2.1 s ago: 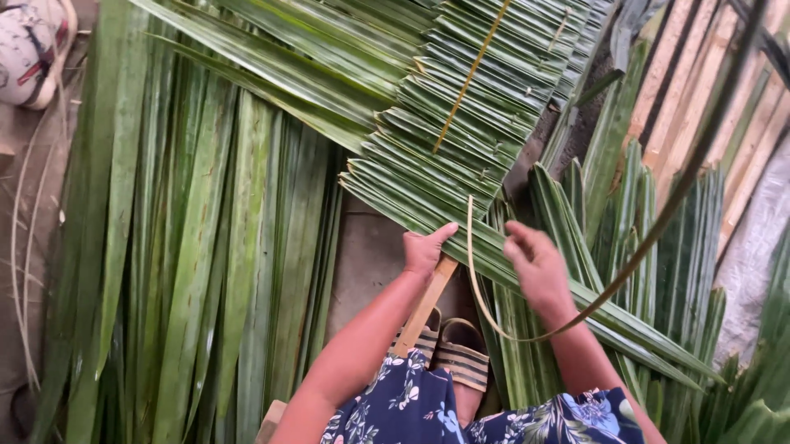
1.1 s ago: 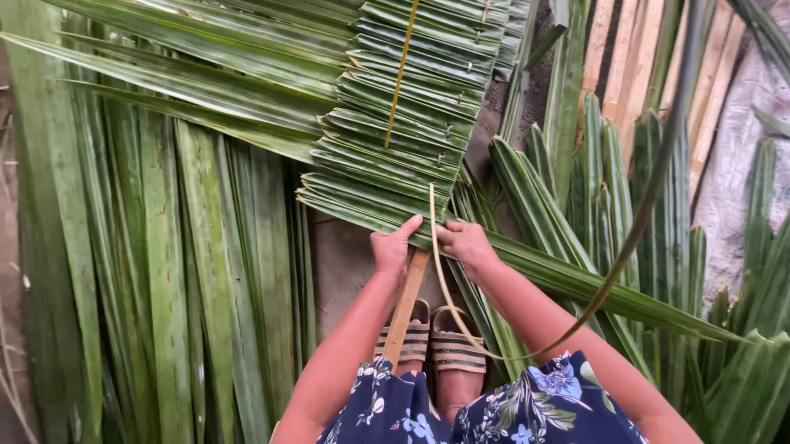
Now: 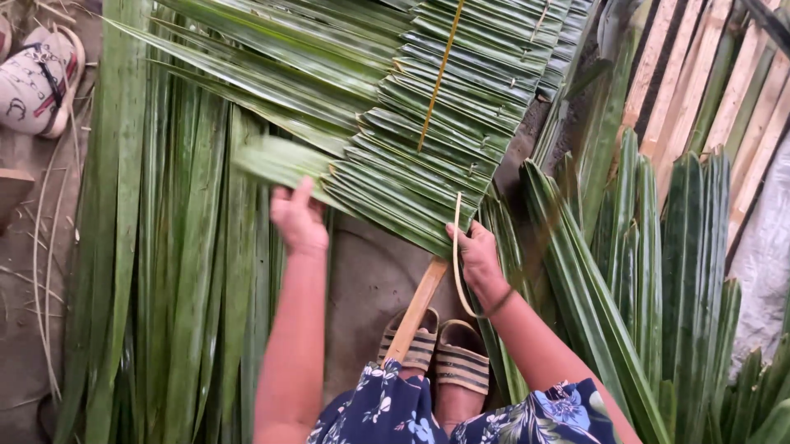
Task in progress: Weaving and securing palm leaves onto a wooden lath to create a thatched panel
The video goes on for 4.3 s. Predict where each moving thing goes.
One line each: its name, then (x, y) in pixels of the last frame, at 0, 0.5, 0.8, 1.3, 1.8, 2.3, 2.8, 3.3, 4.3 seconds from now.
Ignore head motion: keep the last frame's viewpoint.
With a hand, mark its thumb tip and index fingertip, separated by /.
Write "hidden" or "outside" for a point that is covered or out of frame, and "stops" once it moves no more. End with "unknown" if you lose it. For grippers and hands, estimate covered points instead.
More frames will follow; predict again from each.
folded palm leaves: (377, 207) (372, 205) (376, 208) (376, 209) (379, 207) (376, 201) (389, 196) (382, 192) (383, 190)
left hand: (309, 179)/(292, 173) (448, 216)/(428, 217) (436, 231)/(419, 231) (438, 229)/(423, 230) (438, 224)/(424, 226) (438, 225)/(421, 229) (457, 204)/(434, 214) (472, 207)/(443, 213) (461, 199)/(443, 210)
right hand: (451, 222)/(455, 220) (453, 224)/(456, 223) (457, 222)/(474, 220) (470, 216)/(471, 206) (476, 219)/(479, 219) (455, 264)/(460, 246) (468, 250)/(470, 235) (467, 251)/(470, 235) (453, 200)/(458, 199)

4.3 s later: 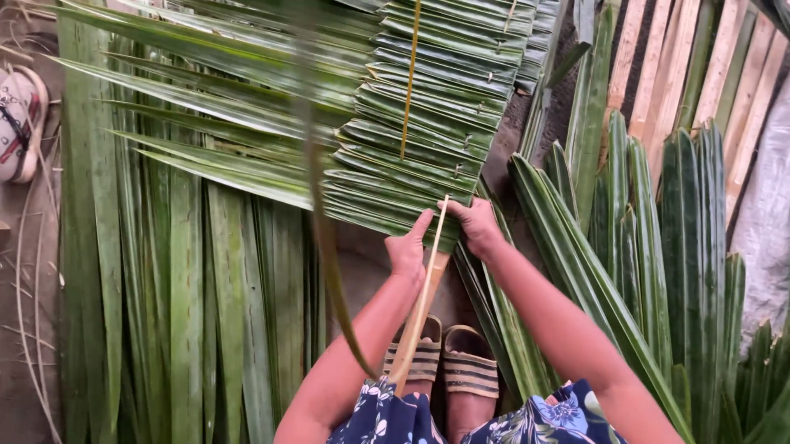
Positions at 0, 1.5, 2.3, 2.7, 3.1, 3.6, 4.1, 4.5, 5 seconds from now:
thin binding strip: (336, 290) (336, 290) (384, 237) (432, 234) (419, 292) (411, 311) (389, 309) (224, 331) (278, 309)
folded palm leaves: (364, 200) (366, 198) (354, 194) (366, 192) (365, 191) (365, 188) (363, 186) (342, 192) (336, 188)
thatched panel on wooden lath: (426, 113) (425, 111) (437, 100) (436, 96) (435, 92) (436, 90) (430, 90) (403, 101) (401, 100)
left hand: (444, 202)/(428, 214) (441, 205)/(426, 206) (430, 212)/(418, 221) (434, 204)/(419, 208) (440, 201)/(427, 204) (443, 199)/(430, 203) (435, 200)/(426, 204) (429, 187)/(404, 207) (425, 186)/(388, 211)
right hand: (437, 203)/(443, 200) (437, 203)/(442, 206) (396, 149)/(401, 145) (463, 168)/(467, 172) (450, 194)/(452, 196) (442, 198)/(446, 201) (436, 200)/(440, 201) (420, 211)/(423, 203) (433, 225)/(429, 233)

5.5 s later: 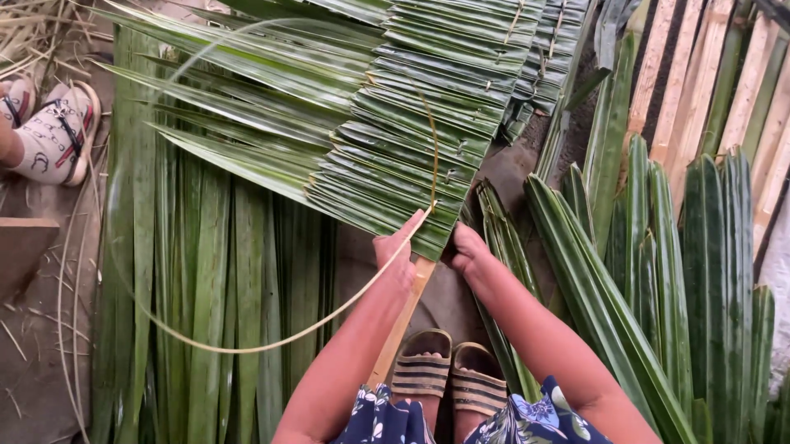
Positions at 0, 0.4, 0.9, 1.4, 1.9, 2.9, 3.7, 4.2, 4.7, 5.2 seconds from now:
thin binding strip: (185, 339) (172, 367) (293, 387) (352, 319) (411, 317) (417, 260) (465, 217) (444, 210) (482, 199) (452, 192)
thatched panel on wooden lath: (420, 123) (420, 123) (425, 125) (435, 105) (444, 78) (442, 81) (435, 91) (431, 109) (431, 116) (427, 116)
left hand: (437, 201)/(397, 228) (450, 192)/(410, 218) (446, 198)/(421, 212) (440, 213)/(439, 224) (424, 213)/(412, 233) (411, 196)/(399, 216) (403, 197)/(393, 218) (425, 220)/(415, 223) (434, 219)/(429, 233) (441, 204)/(418, 232)
right hand: (419, 235)/(412, 225) (425, 216)/(426, 223) (438, 227)/(440, 233) (428, 240)/(425, 241) (449, 359)/(427, 354) (379, 187)/(383, 182) (447, 157)/(449, 158) (423, 259)/(418, 261) (414, 263)/(404, 253) (389, 349)/(381, 310)

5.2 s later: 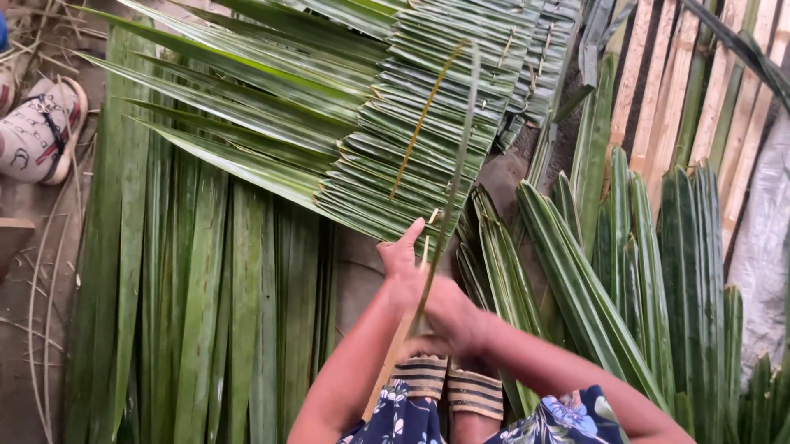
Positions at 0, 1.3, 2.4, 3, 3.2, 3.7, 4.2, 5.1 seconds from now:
thin binding strip: (452, 197) (464, 327) (493, 187) stops
folded palm leaves: (358, 210) (362, 209) (364, 191) stops
pair of long palm leaves: hidden hidden (539, 281) (513, 320) (508, 316) (542, 309) (534, 308) (514, 352)
left hand: (443, 208)/(418, 236) (400, 221)/(397, 243) (497, 332)/(492, 314) (506, 305)/(502, 303) (504, 301)/(498, 300) (519, 312)/(514, 309) (524, 313)/(517, 309) (496, 326)/(479, 336)
right hand: (397, 348)/(389, 309) (380, 381)/(377, 328) (539, 338)/(565, 312) (544, 285)/(569, 258) (544, 286)/(564, 267) (543, 333)/(548, 318) (532, 329)/(538, 320) (541, 392)/(539, 385)

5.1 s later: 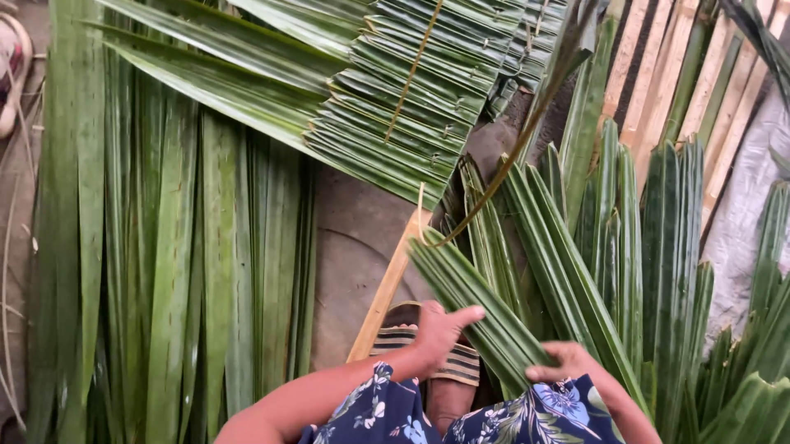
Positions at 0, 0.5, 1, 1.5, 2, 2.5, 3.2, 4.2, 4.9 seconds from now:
pair of long palm leaves: (500, 335) (477, 266) (470, 257) (470, 258) (469, 259) (470, 259) (482, 262) (467, 252) (357, 213)
left hand: (484, 310)/(467, 320) (380, 217)/(369, 215) (380, 220)/(369, 218) (378, 223)/(366, 227) (401, 216)/(384, 209) (402, 216)/(387, 212) (402, 217)/(388, 214) (396, 216)/(384, 220) (291, 206)/(331, 186)
right hand: (525, 375)/(523, 366) (436, 253)/(438, 244) (435, 251)/(434, 240) (431, 249)/(433, 240) (431, 251)/(434, 240) (434, 253)/(435, 242) (442, 259)/(453, 243) (401, 223)/(409, 229) (414, 225)/(420, 220)

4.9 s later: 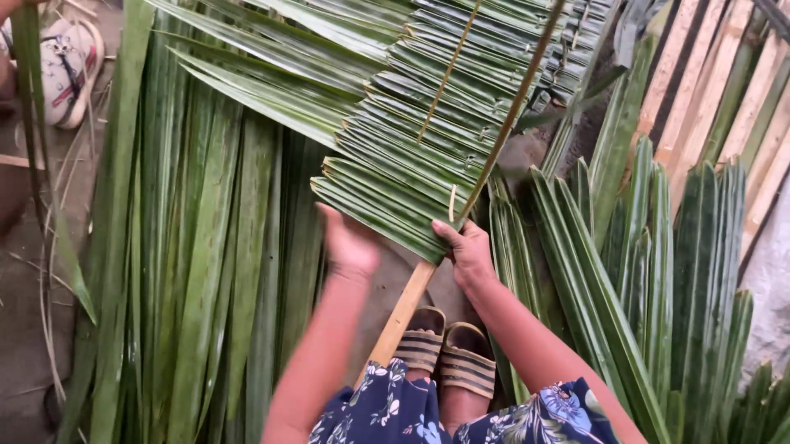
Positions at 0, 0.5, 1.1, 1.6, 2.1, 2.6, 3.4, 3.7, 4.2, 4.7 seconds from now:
left hand: (318, 198)/(357, 182) (312, 187)/(314, 165) (333, 169)/(326, 158) (340, 188)/(321, 169) (370, 213)/(364, 206) (438, 225)/(419, 227) (435, 227)/(420, 229) (433, 229)/(418, 231) (425, 239)/(411, 243) (425, 239)/(410, 242)
right hand: (435, 225)/(441, 221) (435, 228)/(443, 224) (440, 232)/(448, 226) (439, 233)/(446, 228) (439, 233)/(447, 228) (436, 232)/(444, 229) (465, 228)/(473, 228) (472, 230)/(477, 230) (471, 229)/(479, 229) (437, 287)/(447, 264)

